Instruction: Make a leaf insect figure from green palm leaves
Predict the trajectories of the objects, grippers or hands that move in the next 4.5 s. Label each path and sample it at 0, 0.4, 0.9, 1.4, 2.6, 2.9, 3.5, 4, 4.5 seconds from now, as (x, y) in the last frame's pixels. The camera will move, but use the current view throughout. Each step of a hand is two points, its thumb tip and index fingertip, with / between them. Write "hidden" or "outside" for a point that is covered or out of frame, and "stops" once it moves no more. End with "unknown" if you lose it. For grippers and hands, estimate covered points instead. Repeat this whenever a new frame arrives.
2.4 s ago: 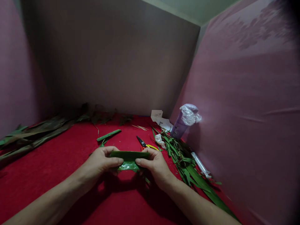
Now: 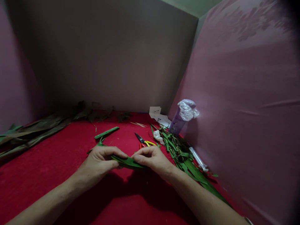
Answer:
broad green palm leaf piece: (128, 162) (128, 163) (129, 164) (128, 164) (131, 164) (129, 162) (133, 157) (131, 164) (133, 166)
left hand: (120, 165)/(128, 158) (124, 164)/(130, 157) (127, 164)/(129, 162) (125, 163)/(127, 164) (129, 166)/(132, 167) (128, 159)/(128, 166) (132, 163)/(131, 165) (132, 161)/(130, 167) (134, 165)/(130, 171)
right hand: (133, 159)/(132, 162) (133, 162)/(134, 163) (133, 163)/(132, 164) (132, 164)/(131, 165) (135, 162)/(135, 162) (134, 158)/(135, 150) (138, 150)/(138, 156) (132, 158)/(133, 159) (136, 153)/(139, 157)

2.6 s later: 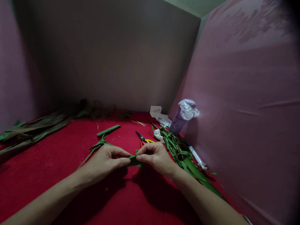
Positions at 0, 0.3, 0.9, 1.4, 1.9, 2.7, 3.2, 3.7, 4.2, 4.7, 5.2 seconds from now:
broad green palm leaf piece: (133, 160) (131, 158) (134, 153) (133, 160) (135, 162) (132, 161) (131, 162) (131, 162) (134, 162) (135, 163) (130, 167)
left hand: (131, 162)/(134, 163) (130, 155)/(130, 161) (134, 159)/(132, 161) (133, 157)/(132, 162) (136, 161)/(132, 166) (134, 157)/(133, 163) (134, 156)/(130, 164) (133, 155)/(131, 162) (136, 160)/(135, 169) (136, 158)/(134, 167) (133, 156)/(131, 164)
right hand: (136, 158)/(137, 158) (136, 154)/(137, 147) (139, 147)/(140, 152) (134, 154)/(135, 155) (138, 150)/(140, 153) (136, 151)/(136, 151) (134, 156)/(135, 158) (136, 156)/(134, 157) (136, 154)/(137, 156) (136, 154)/(138, 157) (136, 161)/(130, 158)

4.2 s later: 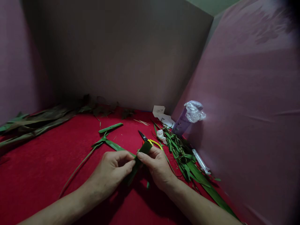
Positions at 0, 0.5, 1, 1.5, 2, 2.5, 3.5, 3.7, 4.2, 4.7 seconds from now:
broad green palm leaf piece: (138, 162) (138, 163) (133, 167) (135, 165) (134, 166) (134, 160) (136, 156) (136, 157) (134, 152) (138, 153)
left hand: (140, 161)/(138, 170) (140, 159)/(137, 168) (137, 156)/(134, 165) (139, 165)/(138, 155) (136, 159)/(138, 153) (136, 160)/(135, 149) (135, 162)/(135, 165) (136, 161)/(137, 159) (131, 160)/(134, 161) (136, 160)/(137, 154)
right hand: (140, 155)/(140, 156) (139, 155)/(142, 157) (140, 161)/(134, 158) (143, 159)/(133, 155) (141, 159)/(131, 155) (141, 157)/(138, 152) (142, 155)/(140, 156) (144, 155)/(142, 156) (142, 151)/(143, 159) (142, 152)/(145, 162)

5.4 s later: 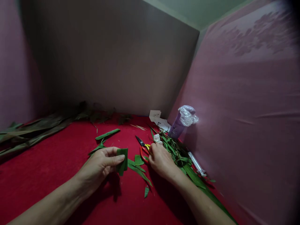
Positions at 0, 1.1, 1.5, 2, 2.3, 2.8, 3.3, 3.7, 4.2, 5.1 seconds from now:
scissors with red and yellow handles: (145, 147) (135, 165) (136, 165) stops
left hand: (127, 157)/(124, 157) (122, 152)/(122, 148) (123, 153)/(122, 149) (123, 153)/(123, 151) (123, 154)/(122, 151) (125, 154)/(125, 152) (125, 156)/(125, 153) (126, 156)/(126, 152) (126, 155)/(126, 152) (123, 153)/(123, 149)
right hand: (153, 153)/(151, 153) (127, 186)/(136, 170) (124, 188)/(136, 168) (125, 184)/(137, 166) (124, 185)/(137, 168) (124, 185)/(136, 167) (122, 190)/(136, 169) (122, 188)/(136, 167) (124, 183)/(135, 169) (124, 185)/(137, 167)

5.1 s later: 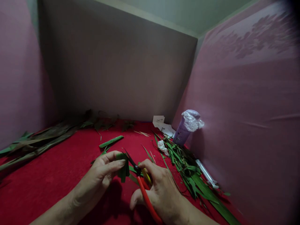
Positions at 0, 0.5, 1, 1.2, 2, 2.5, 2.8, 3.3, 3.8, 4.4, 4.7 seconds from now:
broad green palm leaf piece: (123, 168) (124, 168) (123, 168) (123, 169) (124, 170) (125, 170) (125, 170) (123, 168) (127, 169) (130, 170) (135, 172)
scissors with red and yellow handles: (140, 173) (140, 174) (140, 174) (140, 174) (140, 174) (140, 175) (140, 175) (152, 153) (151, 156) stops
left hand: (126, 162)/(126, 158) (128, 163)/(126, 159) (127, 163)/(125, 158) (127, 163)/(125, 158) (127, 165)/(128, 161) (128, 165)/(128, 161) (127, 166)/(127, 162) (127, 162)/(127, 158) (130, 164)/(131, 160) (130, 170)/(130, 168) (131, 174)/(132, 172)
right hand: (127, 198)/(141, 177) (125, 199)/(141, 178) (125, 201)/(141, 178) (125, 202)/(141, 179) (126, 199)/(143, 181) (126, 198)/(142, 182) (127, 200)/(141, 183) (154, 159)/(153, 153) (138, 172)/(136, 170) (149, 164)/(141, 160) (141, 171)/(139, 163)

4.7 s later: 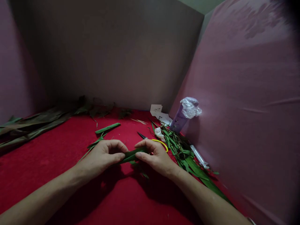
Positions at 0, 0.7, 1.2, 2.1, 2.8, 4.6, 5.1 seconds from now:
broad green palm leaf piece: (131, 155) (130, 153) (128, 151) (129, 152) (124, 140) (127, 138) (127, 138)
scissors with red and yellow handles: (148, 140) (148, 140) (148, 140) (148, 140) (149, 142) (142, 138) (140, 139)
left hand: (128, 157)/(129, 155) (126, 155)/(128, 147) (125, 144)/(126, 142) (125, 152)/(124, 144) (118, 142)/(115, 137) unknown
right hand: (137, 153)/(136, 147) (138, 149)/(137, 150) (140, 146)/(138, 148) (136, 151)/(136, 152) (152, 137)/(150, 139) (145, 143)/(142, 142) (122, 153)/(118, 154)

